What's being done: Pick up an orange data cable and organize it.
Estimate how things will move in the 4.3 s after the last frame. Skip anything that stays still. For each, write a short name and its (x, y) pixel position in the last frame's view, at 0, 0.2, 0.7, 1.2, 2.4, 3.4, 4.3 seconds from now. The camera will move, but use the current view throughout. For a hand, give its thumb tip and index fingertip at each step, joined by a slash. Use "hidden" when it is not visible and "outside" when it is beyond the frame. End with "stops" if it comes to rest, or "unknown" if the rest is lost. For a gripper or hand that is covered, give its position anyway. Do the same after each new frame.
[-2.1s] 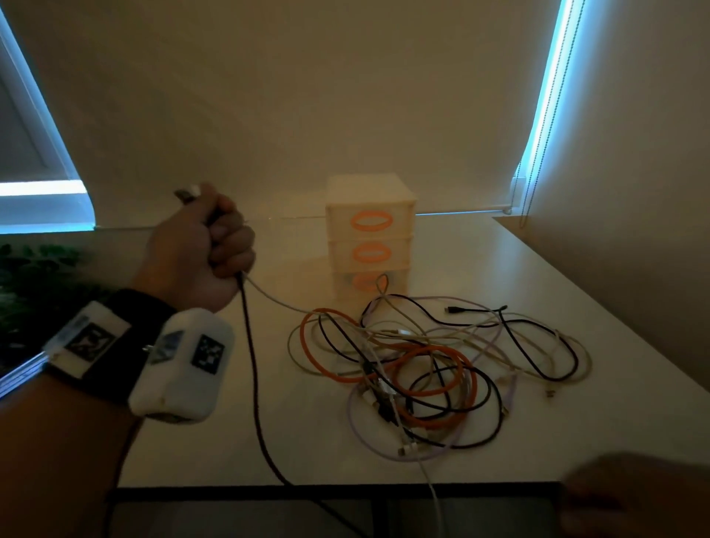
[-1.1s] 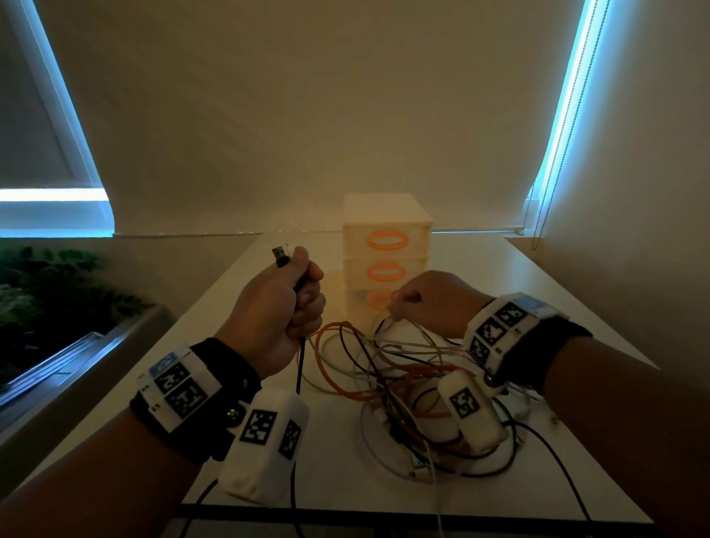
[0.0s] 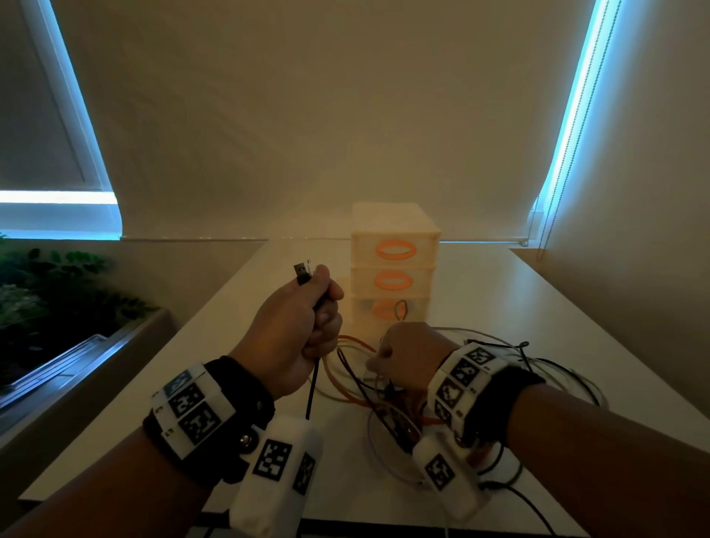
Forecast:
black and white USB cable bunch: (316, 364) (311, 359) (329, 358) (332, 341) (310, 333) (314, 334) (304, 332)
beige data cable: (392, 356) (377, 350) (378, 280) (368, 267) (370, 329) (335, 282) (356, 321)
left hand: (320, 268)/(336, 296) (316, 262)/(332, 290) (333, 259)/(352, 284) (330, 243)/(351, 259) (304, 233)/(317, 258) (308, 251)/(334, 271) (299, 236)/(335, 232)
right hand: (366, 361)/(391, 376) (380, 357)/(381, 357) (367, 278)/(371, 271) (367, 285)/(356, 309) (402, 324)/(415, 355) (349, 271)/(340, 292) (387, 326)/(393, 352)

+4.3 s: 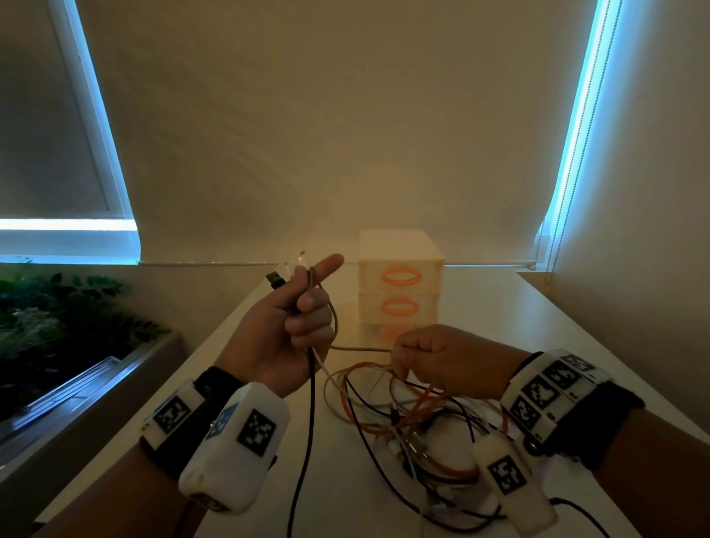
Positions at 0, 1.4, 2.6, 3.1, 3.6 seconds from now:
black and white USB cable bunch: (312, 357) (312, 347) (288, 402) (335, 382) (339, 376)
beige data cable: (361, 348) (367, 332) (379, 331) (346, 312) (361, 317)
left hand: (308, 266)/(342, 261) (290, 264)/(321, 260) (334, 304)/(371, 319) (348, 294)/(390, 299) (358, 299)/(394, 308)
right hand: (393, 352)/(398, 378) (428, 354)/(433, 373) (403, 300)/(415, 324) (387, 278)/(381, 303) (407, 265)/(397, 289)

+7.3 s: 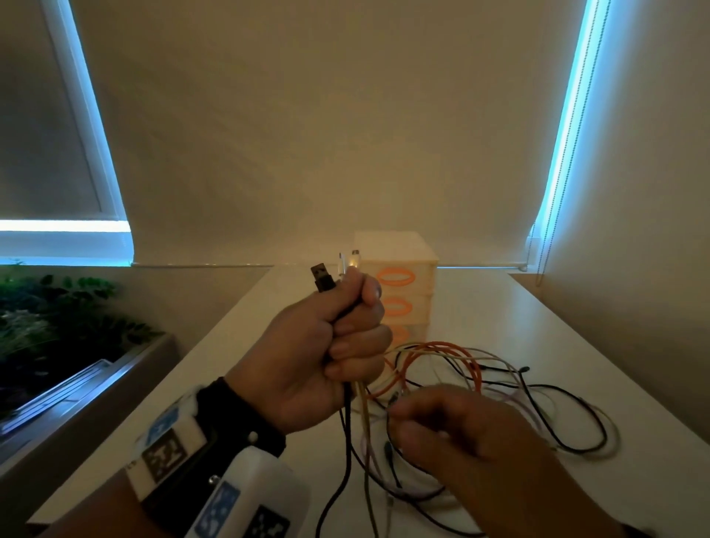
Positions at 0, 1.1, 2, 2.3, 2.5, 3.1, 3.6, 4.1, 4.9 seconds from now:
black and white USB cable bunch: (347, 390) hidden hidden (325, 337) (325, 348) (325, 378) (325, 401) (348, 402) (333, 376)
beige data cable: (364, 405) hidden hidden (335, 348) (335, 360) (336, 392) (337, 417) (358, 415) (341, 387)
thin black data cable: (383, 471) (383, 471) (383, 471) (383, 471) (383, 471) (383, 471) (387, 419) (418, 364) (398, 331)

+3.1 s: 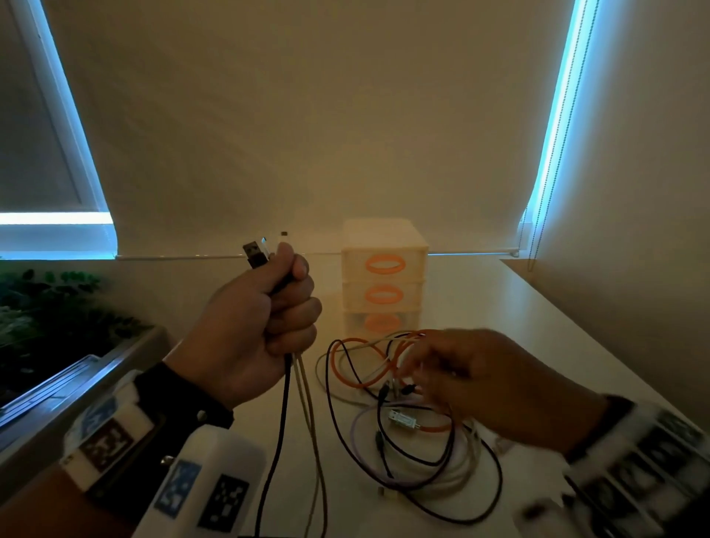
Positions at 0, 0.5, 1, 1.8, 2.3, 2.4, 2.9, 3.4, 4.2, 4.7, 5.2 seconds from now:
black and white USB cable bunch: (310, 371) (311, 394) (335, 394) (320, 368) (327, 369) (328, 368) (321, 369) (308, 383) (315, 378) (300, 386) (320, 386)
beige data cable: (322, 385) (323, 410) (346, 406) (328, 378) (334, 388) (335, 387) (327, 393) (308, 401) (322, 399) (305, 404) (325, 406)
thin black data cable: (399, 438) (376, 412) (396, 370) (371, 333) (352, 332) (352, 331) (363, 343) (368, 317) (351, 343) (354, 342) (336, 314)

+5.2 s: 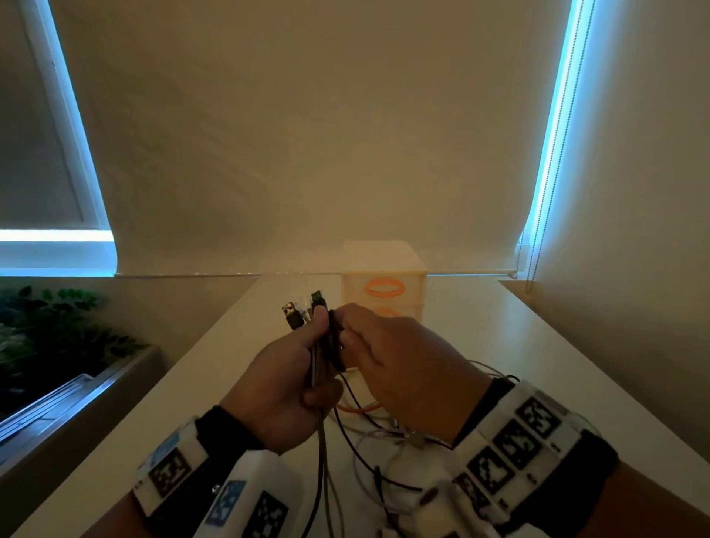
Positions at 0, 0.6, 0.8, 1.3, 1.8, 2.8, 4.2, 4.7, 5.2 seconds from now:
black and white USB cable bunch: (319, 416) (321, 400) (323, 411) (314, 430) (324, 396) (300, 423) (288, 410) (307, 450) (327, 396)
beige data cable: (324, 438) (327, 423) (326, 434) (313, 442) (328, 426) (298, 451) (293, 433) (304, 464) (331, 422)
thin black data cable: (336, 342) (349, 348) (360, 350) (357, 353) (332, 337) (349, 344) (335, 338) (363, 366) (336, 331)
left hand: (325, 310)/(359, 319) (324, 300)/(359, 307) (339, 305)/(375, 319) (356, 323)/(384, 344) (319, 303)/(353, 311) (342, 310)/(373, 342) (310, 295)/(352, 308) (359, 346)/(386, 375) (320, 301)/(355, 306)
right hand: (341, 330)/(337, 335) (374, 354)/(385, 378) (378, 327)/(391, 350) (367, 309)/(383, 326) (371, 375)/(376, 400) (365, 309)/(391, 330) (375, 350)/(375, 369) (393, 284)/(388, 302) (363, 362)/(360, 389)

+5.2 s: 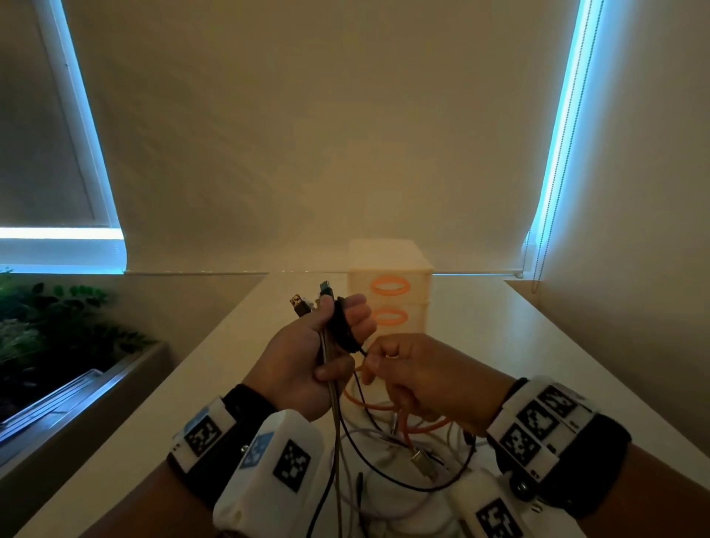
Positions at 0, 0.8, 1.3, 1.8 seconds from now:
black and white USB cable bunch: (333, 390) (282, 364) (324, 435) hidden
beige data cable: (337, 416) (292, 392) (321, 455) hidden
thin black data cable: (343, 327) (303, 302) (368, 358) hidden
left hand: (327, 298)/(362, 303) (276, 264)/(311, 263) (367, 335)/(398, 363) unknown
right hand: (369, 358)/(366, 384) (444, 356)/(450, 382) (411, 275)/(414, 303) unknown

